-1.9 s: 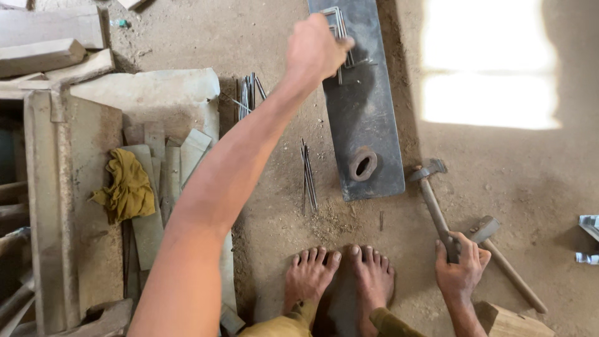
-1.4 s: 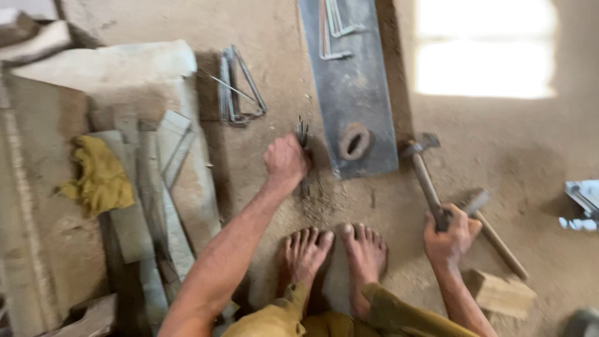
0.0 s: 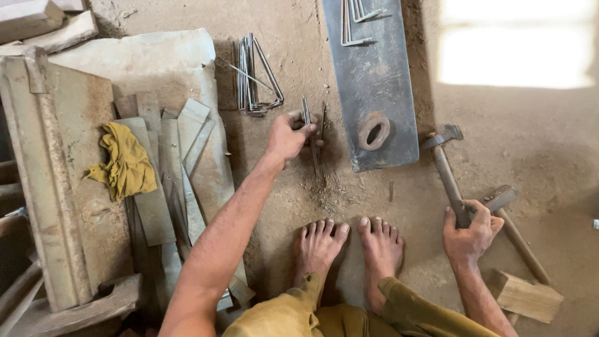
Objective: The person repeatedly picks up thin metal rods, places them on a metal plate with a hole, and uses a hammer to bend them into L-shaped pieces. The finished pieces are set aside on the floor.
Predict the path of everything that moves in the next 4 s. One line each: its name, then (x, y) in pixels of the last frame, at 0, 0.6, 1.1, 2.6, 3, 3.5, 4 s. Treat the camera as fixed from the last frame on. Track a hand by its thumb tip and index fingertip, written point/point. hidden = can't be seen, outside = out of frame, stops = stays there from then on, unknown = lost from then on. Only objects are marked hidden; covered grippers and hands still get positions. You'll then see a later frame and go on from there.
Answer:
cross-peen hammer with long wooden handle: (446, 175) (446, 175) (446, 175) (448, 182) (425, 179) (421, 171) (558, 287)
pair of thin metal rods: (310, 139) hidden hidden (355, 107) (352, 105) (355, 106) (357, 108)
left hand: (312, 128)/(316, 119) (300, 134)/(303, 126) (369, 95)/(373, 82) (356, 95)/(350, 89) (355, 97)/(348, 91) (357, 93)/(350, 91) (359, 94)/(352, 93)
right hand: (449, 210)/(465, 207) (449, 211)/(464, 207) (448, 210)/(465, 205) (448, 218)/(461, 206) (431, 214)/(436, 215) (435, 212)/(446, 222) (464, 241)/(460, 245)

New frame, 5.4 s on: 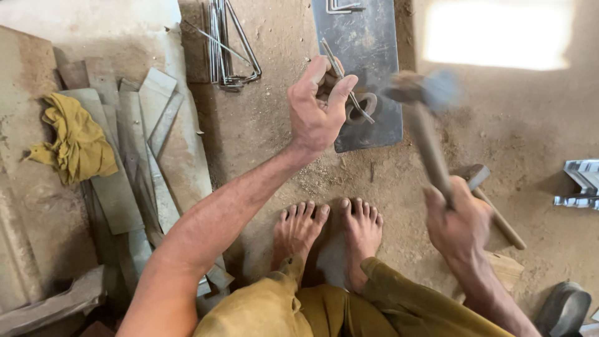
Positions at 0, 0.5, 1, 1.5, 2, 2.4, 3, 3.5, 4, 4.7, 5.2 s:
cross-peen hammer with long wooden handle: (428, 140) (442, 199) (411, 140) (450, 139) (411, 111) (416, 122) (451, 137) (458, 152) (458, 152) (455, 146) (401, 155)
pair of thin metal rods: (345, 84) (349, 88) (350, 86) (341, 61) (349, 22) (348, 28) (342, 30) (367, 152) (351, 128) (340, 89) (339, 89)
left hand: (353, 76)/(339, 85) (354, 80)/(345, 89) (359, 81)/(347, 89) (346, 53)/(337, 60) (356, 16)/(344, 9) (354, 20)/(343, 11) (349, 21)/(339, 21) (359, 143)/(371, 143) (365, 121)/(375, 119) (333, 68)/(335, 63) (331, 68)/(333, 67)
right hand: (425, 187)/(431, 194) (422, 194)/(426, 191) (419, 189)/(430, 201) (439, 181)/(446, 198) (411, 172)/(433, 146) (407, 173)/(433, 153) (438, 181)/(461, 161) (356, 195)/(353, 199) (366, 175)/(366, 162) (444, 195)/(456, 183) (416, 194)/(421, 200)

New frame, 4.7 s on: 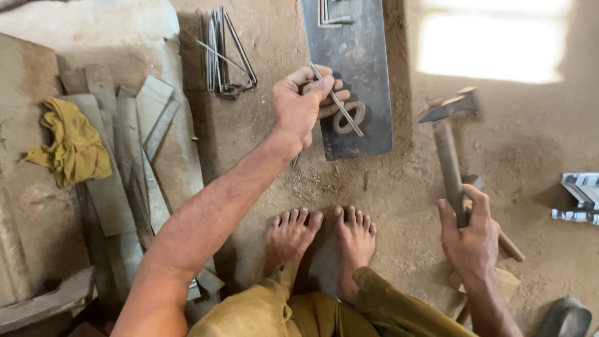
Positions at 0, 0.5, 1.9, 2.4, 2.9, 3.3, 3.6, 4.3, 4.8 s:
cross-peen hammer with long wooden handle: (448, 157) (393, 165) (516, 216) (401, 158) (429, 196) (392, 160) (401, 160) (415, 123) (404, 123)
pair of thin metal rods: (336, 99) (334, 101) (334, 99) (335, 98) (336, 101) (337, 98) (340, 103) (344, 38) (345, 40)
left hand: (329, 79)/(331, 74) (327, 78)/(329, 78) (335, 79)/(335, 82) (340, 84)/(339, 89) (344, 85)/(343, 89) (347, 90)/(346, 93) (348, 91)/(346, 94) (353, 25)/(349, 26) (358, 33)/(353, 38)
right hand: (440, 206)/(452, 195) (411, 204)/(416, 211) (442, 207)/(439, 224) (423, 205)/(431, 216) (426, 206)/(438, 221) (421, 203)/(433, 215) (416, 197)/(432, 206) (406, 176)/(434, 149) (404, 174)/(425, 147)

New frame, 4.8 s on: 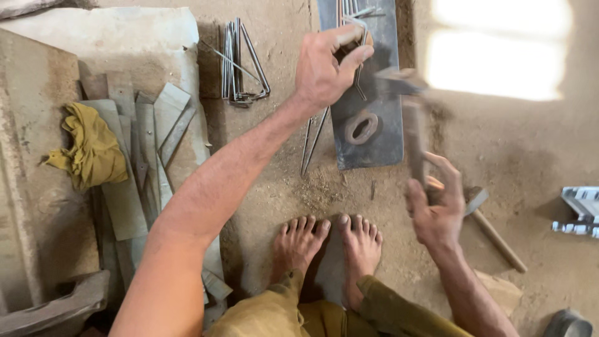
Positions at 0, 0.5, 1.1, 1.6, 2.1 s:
cross-peen hammer with long wooden handle: (413, 136) (437, 171) (442, 173) stops
pair of thin metal rods: (360, 56) outside outside stops
pair of thin metal rods: (312, 138) (312, 138) (319, 130) (350, 67) (354, 109)
left hand: (369, 49)/(364, 54) outside (311, 122)/(317, 123) (353, 76)/(357, 52) (357, 112)/(358, 91)
right hand: (408, 184)/(428, 158) (431, 208)/(439, 194) (410, 200)/(416, 188) (417, 187)/(423, 175) (361, 163)/(353, 160)

